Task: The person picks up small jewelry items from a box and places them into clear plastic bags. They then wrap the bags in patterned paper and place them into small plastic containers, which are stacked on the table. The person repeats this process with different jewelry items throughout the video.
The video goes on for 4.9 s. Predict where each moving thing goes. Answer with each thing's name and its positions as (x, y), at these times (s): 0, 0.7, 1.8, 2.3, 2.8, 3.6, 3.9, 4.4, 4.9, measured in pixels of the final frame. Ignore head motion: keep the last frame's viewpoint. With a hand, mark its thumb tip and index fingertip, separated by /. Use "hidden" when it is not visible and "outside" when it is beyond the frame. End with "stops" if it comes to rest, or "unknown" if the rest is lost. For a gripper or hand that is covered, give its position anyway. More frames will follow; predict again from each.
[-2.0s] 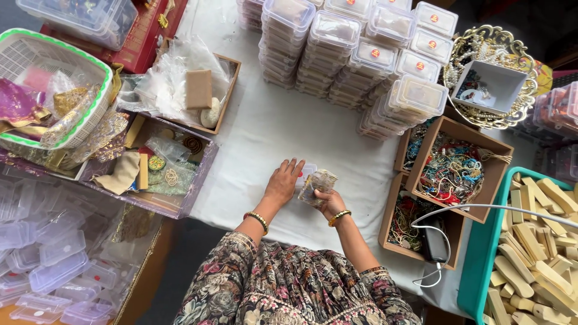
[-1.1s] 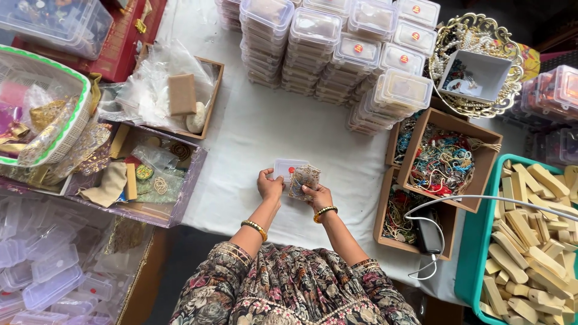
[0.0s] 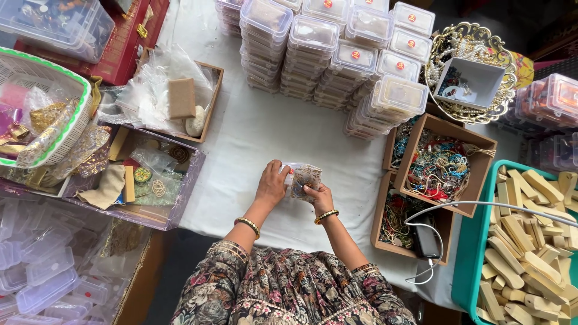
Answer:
gold patterned packet: (305, 181) (298, 171) (290, 175) (295, 177) stops
left hand: (287, 184)/(288, 167) (288, 159)/(287, 156) (288, 179)/(288, 168) (284, 172)/(289, 167) (288, 171)/(289, 170) (285, 179)/(288, 174) (288, 185)/(290, 172) (287, 191)/(289, 174) (282, 197)/(289, 178)
right hand: (305, 186)/(304, 181) (311, 176)/(310, 166) (303, 176)/(293, 170) (306, 173)/(304, 171) (304, 172)/(303, 172) (305, 179)/(299, 173) (305, 180)/(300, 173) (302, 183)/(301, 175) (304, 175)/(300, 165)

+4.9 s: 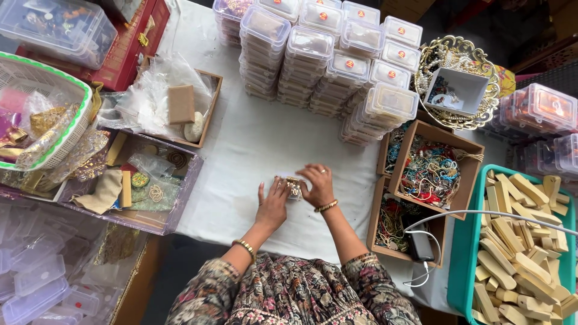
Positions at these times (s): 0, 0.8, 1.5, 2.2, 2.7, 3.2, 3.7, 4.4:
small clear plastic container with red sticker: (292, 187) (288, 188) (380, 100) (355, 58) stops
left hand: (280, 203)/(286, 184) (278, 196)/(280, 175) (269, 194)/(265, 173) (276, 210)/(275, 185) (253, 186)/(255, 176) (165, 167)/(155, 158) (160, 170)/(154, 166) (150, 130)/(150, 124)
right hand: (301, 181)/(298, 171) (296, 203)/(297, 182) (384, 111)/(396, 89) (360, 70)/(371, 53) (289, 193)/(290, 169) (285, 209)/(287, 185) (285, 211)/(287, 187) (301, 195)/(302, 184)

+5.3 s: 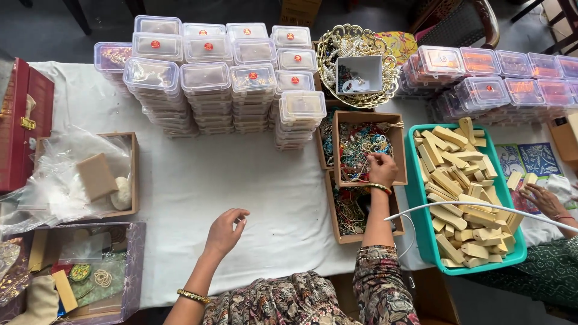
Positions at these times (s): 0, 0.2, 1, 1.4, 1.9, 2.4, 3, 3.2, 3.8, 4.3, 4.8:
thin cream cord necklace: (370, 155) (382, 145) (273, 195) (246, 201) (265, 204) (271, 206) (263, 207) (257, 209) (271, 220) (267, 221) (268, 213)
left hand: (245, 220)/(248, 215) (243, 222)/(245, 216) (262, 201)/(265, 205) (222, 199)/(225, 185) (253, 207)/(254, 189) (261, 208)/(267, 214) (248, 207)/(252, 220) (240, 204)/(251, 204) (276, 223)/(278, 223) (268, 225)/(268, 226) (263, 218)/(264, 222)
right hand: (369, 155)/(371, 156) (387, 143)/(391, 145) (288, 188)/(286, 185) (280, 207)/(277, 203) (275, 213)/(271, 203) (285, 204)/(283, 198) (279, 210)/(275, 206) (277, 217)/(275, 205) (273, 223)/(265, 210) (268, 227)/(267, 223) (281, 210)/(279, 204)

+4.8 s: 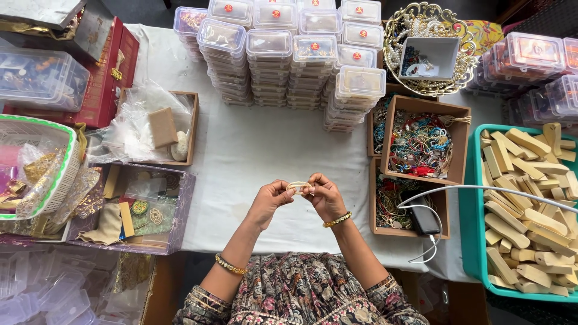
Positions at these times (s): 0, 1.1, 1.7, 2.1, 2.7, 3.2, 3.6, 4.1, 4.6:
thin cream cord necklace: (299, 186) (299, 192) (292, 192) (293, 195) (298, 196) (294, 197) (294, 195) stops
left hand: (294, 189)/(294, 194) (291, 187)/(292, 173) (280, 188)/(279, 178) (282, 189)/(280, 188) (293, 195)/(299, 189) (294, 190)/(290, 190) (283, 194)/(285, 188) (292, 195)/(291, 185) (300, 213)/(294, 184)
right hand: (312, 186)/(311, 180) (314, 176)/(291, 177) (315, 175)/(288, 178) (315, 177)/(287, 181) (308, 178)/(285, 181) (310, 177)/(288, 191) (313, 175)/(288, 179) (311, 175)/(286, 179) (307, 174)/(284, 178)

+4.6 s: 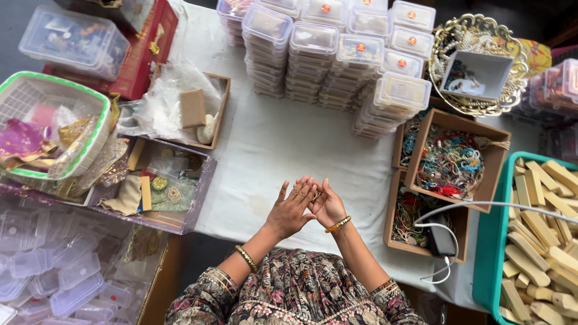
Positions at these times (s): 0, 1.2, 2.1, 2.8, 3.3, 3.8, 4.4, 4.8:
thin cream cord necklace: (314, 194) (312, 193) (324, 207) (315, 200) (318, 200) (320, 197) (325, 196) (328, 194)
small clear zip bag: hidden hidden (300, 178) (305, 187) (311, 193) (314, 198) (319, 199) (324, 198)
left hand: (316, 216)/(314, 186) (176, 115)/(161, 106) (304, 194)/(304, 188) (306, 194)/(307, 193) (307, 195)/(307, 195) (312, 196)/(311, 197) (318, 195)/(318, 196) (322, 195)/(322, 195)
right hand: (328, 178)/(305, 178) (311, 188)/(307, 183) (325, 201)/(322, 195) (320, 195)/(313, 190) (323, 193)/(316, 189) (322, 199)/(318, 188) (330, 197)/(324, 186) (337, 195)/(329, 184)

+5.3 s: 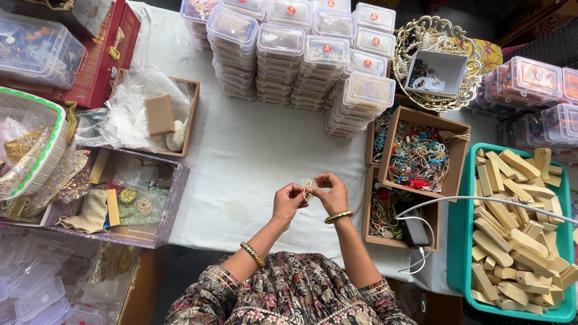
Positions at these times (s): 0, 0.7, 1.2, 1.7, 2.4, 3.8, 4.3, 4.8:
thin cream cord necklace: (308, 190) (309, 192) (305, 195) (301, 199) (295, 200) (277, 191) (275, 192) (272, 186)
small clear zip bag: (306, 194) (311, 189) (311, 188) (303, 194) (295, 196) (277, 188) (274, 189) (272, 184)
left hand: (306, 190)/(306, 192) (307, 191)/(306, 194) (309, 191)/(308, 194) (303, 182)/(303, 182) (295, 184)/(294, 187) (266, 184)/(263, 177) (209, 168)/(206, 162) (90, 172)/(88, 168)
right hand: (309, 187)/(316, 179) (312, 186)/(319, 175) (313, 187)/(314, 179) (315, 183)/(312, 179) (299, 190)/(302, 188) (277, 188)/(280, 187) (275, 186)/(276, 180) (270, 176)/(278, 180)

